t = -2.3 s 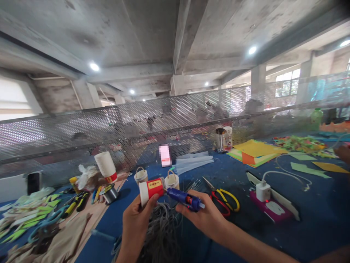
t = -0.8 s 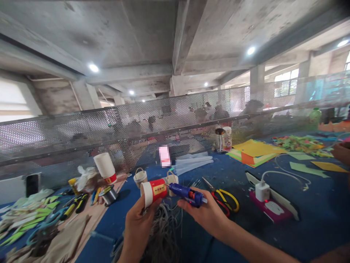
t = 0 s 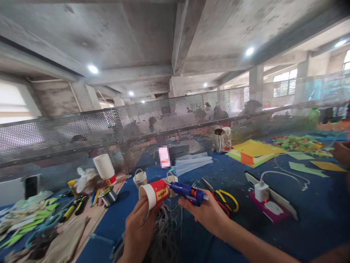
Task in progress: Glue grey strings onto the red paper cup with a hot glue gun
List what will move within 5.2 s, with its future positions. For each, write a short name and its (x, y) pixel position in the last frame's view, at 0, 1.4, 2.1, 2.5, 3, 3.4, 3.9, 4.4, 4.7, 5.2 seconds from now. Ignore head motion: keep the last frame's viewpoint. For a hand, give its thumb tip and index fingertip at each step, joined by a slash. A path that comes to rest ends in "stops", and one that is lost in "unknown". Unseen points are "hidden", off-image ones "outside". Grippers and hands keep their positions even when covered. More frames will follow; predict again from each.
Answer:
red and white paper cup: (155, 192) (156, 195) (169, 205) (169, 207) (169, 207) (169, 208) (169, 207) (168, 207) (168, 208) (164, 202)
blue hot glue gun: (188, 193) (191, 192) (193, 193) (192, 192) (192, 191) (192, 191) (192, 190) (193, 189) (193, 188) (195, 181)
grey string: (172, 208) (171, 208) (181, 206) (182, 208) (182, 208) (182, 208) (182, 208) (182, 208) (181, 210) (177, 204)
left hand: (160, 203)/(162, 193) (162, 199)/(159, 192) (175, 210)/(171, 209) (177, 213)/(173, 211) (177, 215)/(173, 213) (175, 215)/(173, 212) (173, 213)/(172, 212) (173, 213)/(172, 211) (172, 213)/(172, 210) (166, 203)/(167, 197)
right hand: (180, 200)/(188, 205) (176, 203)/(181, 206) (184, 202)/(188, 193) (185, 202)/(188, 193) (186, 203)/(189, 193) (187, 202)/(190, 192) (187, 199)/(191, 188) (188, 198)/(191, 190) (184, 199)/(189, 192) (182, 192)/(187, 194)

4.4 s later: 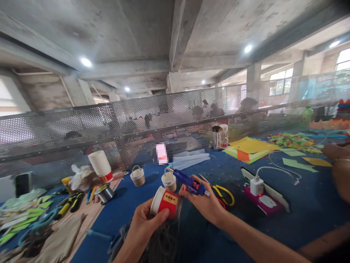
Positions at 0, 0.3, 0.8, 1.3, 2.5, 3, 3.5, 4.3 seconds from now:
red and white paper cup: (166, 202) (165, 203) (161, 198) (161, 196) (161, 196) (164, 198) (167, 202) (167, 203)
blue hot glue gun: (190, 184) (191, 183) (193, 177) (188, 182) (189, 182) (192, 178) stops
grey string: (180, 203) (179, 204) (175, 199) (174, 197) (174, 196) (177, 198) (181, 201) (181, 202)
left hand: (171, 208)/(170, 206) (170, 208)/(169, 205) (164, 199)/(165, 193) (164, 198)/(164, 191) (165, 199)/(164, 192) (169, 201)/(169, 197) (171, 207)/(172, 205) (171, 210)/(172, 205)
right hand: (185, 194)/(189, 185) (182, 194)/(187, 188) (180, 188)/(185, 189) (176, 197)/(181, 193) (178, 194)/(181, 192) (181, 190)/(183, 189) (182, 185)/(186, 188) (181, 189)/(184, 188)

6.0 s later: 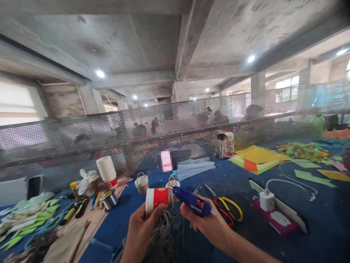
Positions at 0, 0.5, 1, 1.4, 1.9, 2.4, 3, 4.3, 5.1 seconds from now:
blue hot glue gun: (193, 202) (188, 207) (189, 206) (189, 205) (189, 203) (191, 202) (192, 200) (192, 199) (195, 193)
grey string: (171, 202) (167, 204) (167, 205) (167, 206) (169, 206) (170, 206) (171, 208) (170, 208) (179, 212)
left hand: (165, 204)/(164, 203) (162, 204)/(161, 203) (161, 204)/(159, 200) (162, 206)/(160, 198) (163, 207)/(161, 195) (162, 208)/(162, 196) (163, 211)/(166, 199) (162, 210)/(165, 201) (164, 207)/(160, 202)
right hand: (182, 208)/(185, 208) (182, 216)/(184, 215) (181, 213)/(183, 217) (181, 211)/(184, 217) (182, 209)/(184, 215) (183, 208)/(189, 213) (183, 207)/(193, 215) (184, 206)/(190, 217) (186, 198)/(184, 204)

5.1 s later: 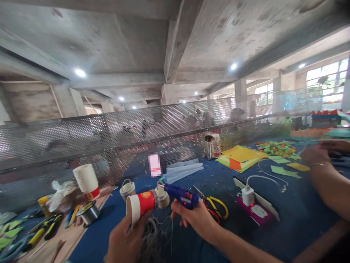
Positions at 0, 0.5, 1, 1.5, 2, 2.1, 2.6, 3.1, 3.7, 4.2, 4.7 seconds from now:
red and white paper cup: (142, 204) (148, 208) (150, 210) (158, 217) (160, 221) (160, 221) (159, 221) (158, 221) (157, 221) (154, 220) (153, 217)
blue hot glue gun: (182, 196) (182, 196) (182, 196) (187, 188) (187, 188) (187, 188) (188, 188) (190, 186) (185, 190) (183, 192) (182, 193)
grey string: (165, 218) (163, 216) (165, 212) (172, 214) (175, 219) (174, 219) (173, 219) (172, 219) (173, 222) (169, 221) (164, 218)
left hand: (150, 214)/(147, 209) (154, 214)/(152, 210) (157, 215)/(156, 212) (164, 221)/(162, 223) (164, 227)/(165, 228) (164, 227)/(165, 228) (163, 226)/(162, 226) (162, 226)/(161, 227) (163, 230)/(161, 230) (158, 228)/(157, 227) (154, 222)/(154, 219)
right hand: (173, 202)/(171, 208) (167, 213)/(171, 208) (170, 209)/(175, 210) (175, 198)/(180, 201) (176, 198)/(180, 201) (176, 198)/(180, 201) (177, 198)/(180, 200) (179, 196)/(181, 197) (175, 203)/(178, 203) (172, 207)/(176, 206) (170, 210)/(176, 208)

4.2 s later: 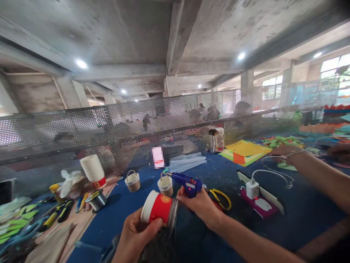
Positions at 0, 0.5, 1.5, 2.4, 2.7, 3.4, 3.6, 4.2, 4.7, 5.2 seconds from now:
red and white paper cup: (159, 209) (158, 206) (162, 201) (162, 203) (162, 204) (163, 205) (163, 205) (162, 206) (158, 209) (151, 210)
grey string: (173, 210) (168, 207) (172, 201) (172, 203) (172, 203) (174, 203) (174, 202) (174, 205) (170, 208) (165, 209)
left hand: (164, 217)/(162, 215) (159, 211)/(159, 208) (167, 209)/(161, 197) (168, 212)/(161, 197) (168, 213)/(162, 197) (166, 210)/(166, 199) (165, 208)/(167, 200) (165, 210)/(168, 203) (162, 215)/(163, 209) (157, 217)/(157, 212)

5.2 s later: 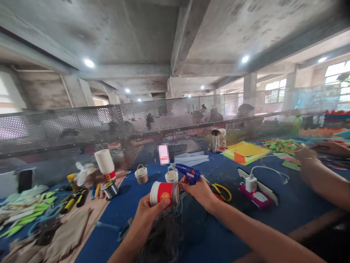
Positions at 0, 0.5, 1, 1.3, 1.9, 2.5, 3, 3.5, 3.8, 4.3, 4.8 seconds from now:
red and white paper cup: (164, 194) (155, 188) (151, 186) (150, 186) (150, 186) (149, 186) (150, 186) (151, 187) (151, 186) (152, 187) (153, 188)
blue hot glue gun: (189, 174) (187, 179) (182, 187) (180, 191) (181, 190) (181, 189) (182, 188) (183, 188) (183, 187) stops
grey string: (176, 194) (169, 192) (164, 190) (162, 191) (162, 190) (162, 189) (162, 189) (164, 190) (164, 189) (164, 190) (166, 191)
left hand: (170, 198)/(169, 196) (164, 191)/(161, 193) (160, 190)/(157, 191) (158, 189)/(156, 191) (158, 189)/(156, 190) (158, 190)/(156, 190) (159, 190)/(157, 189) (159, 192)/(158, 186) (159, 191)/(158, 184) (160, 192)/(160, 183) (160, 195)/(164, 184)
right hand: (179, 183)/(182, 184) (177, 187)/(180, 187) (176, 194)/(178, 196) (174, 198)/(177, 200) (175, 198)/(182, 195) (175, 196)/(181, 195) (176, 196)/(182, 194) (176, 195)/(182, 194) (176, 194)/(181, 193) (177, 193)/(182, 193) (178, 192)/(182, 191)

